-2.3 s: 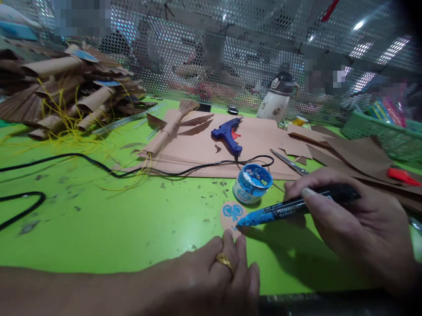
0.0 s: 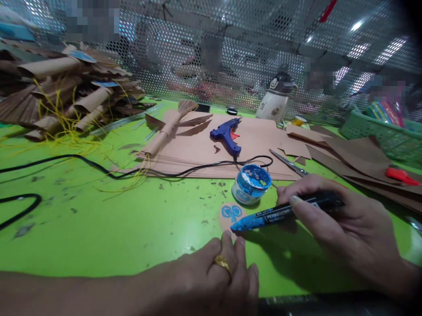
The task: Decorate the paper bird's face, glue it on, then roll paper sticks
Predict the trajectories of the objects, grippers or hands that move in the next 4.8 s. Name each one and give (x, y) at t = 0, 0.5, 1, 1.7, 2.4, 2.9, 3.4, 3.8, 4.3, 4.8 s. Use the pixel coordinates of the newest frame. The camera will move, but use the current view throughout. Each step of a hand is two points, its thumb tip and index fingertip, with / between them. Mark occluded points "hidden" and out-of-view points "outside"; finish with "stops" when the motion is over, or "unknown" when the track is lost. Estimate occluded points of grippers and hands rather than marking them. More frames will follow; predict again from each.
black marker with blue-painted tip: (285, 212) (287, 213) (286, 213) (287, 214) (289, 212) (294, 208) (290, 211) stops
right hand: (291, 202)/(288, 204) (293, 200)/(289, 202) (292, 202)/(288, 206) (290, 200)/(289, 203) (294, 200)/(292, 205) (300, 196)/(294, 200) (295, 198)/(292, 201) (294, 198)/(293, 204) (299, 198)/(294, 202) (293, 199)/(291, 203)

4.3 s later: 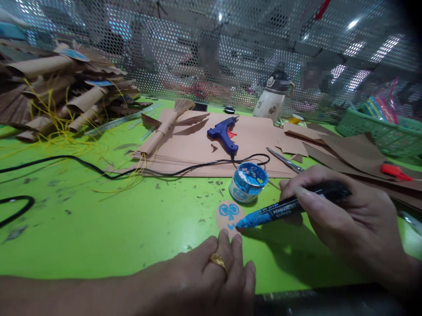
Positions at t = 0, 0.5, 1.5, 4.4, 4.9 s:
black marker with blue-painted tip: (290, 207) (289, 209) (285, 206) (296, 203) (340, 169)
left hand: (236, 306)/(253, 272) (236, 308)/(254, 270) (235, 302)/(253, 269) (230, 294)/(251, 266) (226, 294)/(255, 273)
right hand: (297, 195)/(292, 198) (292, 196)/(289, 200) (291, 195)/(288, 199) (301, 191)/(296, 195) (371, 151)/(358, 159)

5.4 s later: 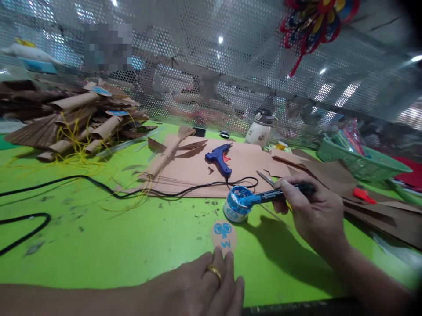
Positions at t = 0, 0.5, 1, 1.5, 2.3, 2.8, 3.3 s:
black marker with blue-painted tip: (276, 195) (260, 194) (261, 193) (261, 193) (310, 163) (287, 165) (260, 155)
small blue paint jar: (237, 205) (237, 205) (237, 205) (239, 201) (275, 162) (267, 166) (247, 159)
round paper face with blue markings: (224, 237) (224, 238) (224, 237) (225, 234) (228, 233) (224, 235) (219, 246)
right hand: (283, 188)/(281, 190) (258, 194)/(256, 192) (256, 219)/(246, 190) (247, 214)/(241, 193) (276, 174)/(274, 164) (267, 172)/(268, 174) (244, 161)/(248, 157)

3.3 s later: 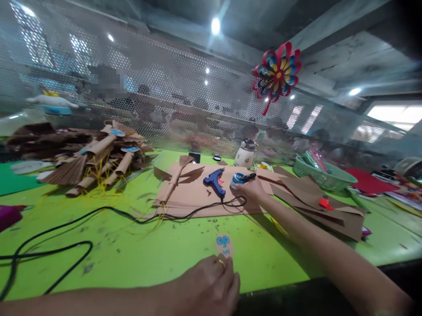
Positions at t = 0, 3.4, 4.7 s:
black marker with blue-painted tip: (247, 179) (228, 154) (228, 154)
small blue paint jar: (237, 183) (223, 159) (223, 159)
left hand: (232, 298)/(235, 282) (233, 308)/(246, 277) (223, 227)/(226, 227)
right hand: (236, 184)/(238, 180) (240, 214)/(240, 221) (239, 252)/(234, 236)

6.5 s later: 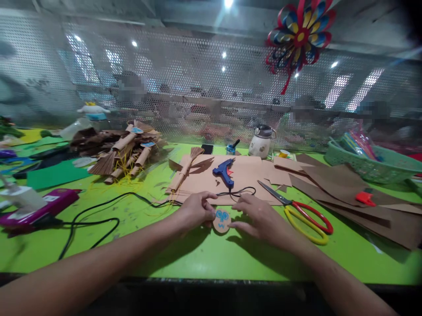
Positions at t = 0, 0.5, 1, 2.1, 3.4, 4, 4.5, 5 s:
round paper face with blue markings: (222, 221) (228, 200) (229, 199) (226, 206) (208, 186) (200, 172) (187, 163) (186, 164)
brown paper bird with pleated wings: (186, 168) (186, 168) (186, 168) (196, 155) (213, 164) (204, 151) (193, 141) (195, 143)
left hand: (217, 217)/(219, 199) (227, 201)/(225, 183) (171, 166)/(165, 176) (195, 170)/(195, 172) (206, 190)/(217, 185) (200, 178)/(205, 170) (186, 170)/(192, 166) (187, 170)/(194, 169)
right hand: (232, 225)/(233, 214) (237, 202)/(238, 208) (238, 201)/(239, 206) (238, 209)/(238, 212) (217, 188)/(219, 194) (230, 176)/(231, 186) (220, 173)/(227, 170) (225, 177)/(226, 175)

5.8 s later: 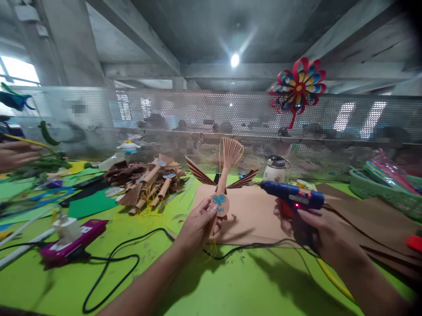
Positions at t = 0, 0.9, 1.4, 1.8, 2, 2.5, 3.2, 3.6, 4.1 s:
round paper face with blue markings: (220, 205) (233, 218) stops
brown paper bird with pleated wings: (222, 183) (238, 193) stops
blue hot glue gun: (295, 199) (282, 214) stops
left hand: (219, 208)/(222, 199) (234, 218)/(237, 212) (233, 221)/(238, 214) (233, 220)/(238, 214) (233, 220)/(238, 214) (234, 221)/(240, 211) (232, 223)/(240, 217) stops
right hand: (296, 211)/(279, 204) (288, 230)/(270, 231) (288, 229)/(274, 238) (289, 231)/(281, 245) (288, 231)/(283, 249) (288, 227)/(280, 242) (288, 228)/(285, 248) (289, 226)/(285, 246) (286, 227)/(275, 237)

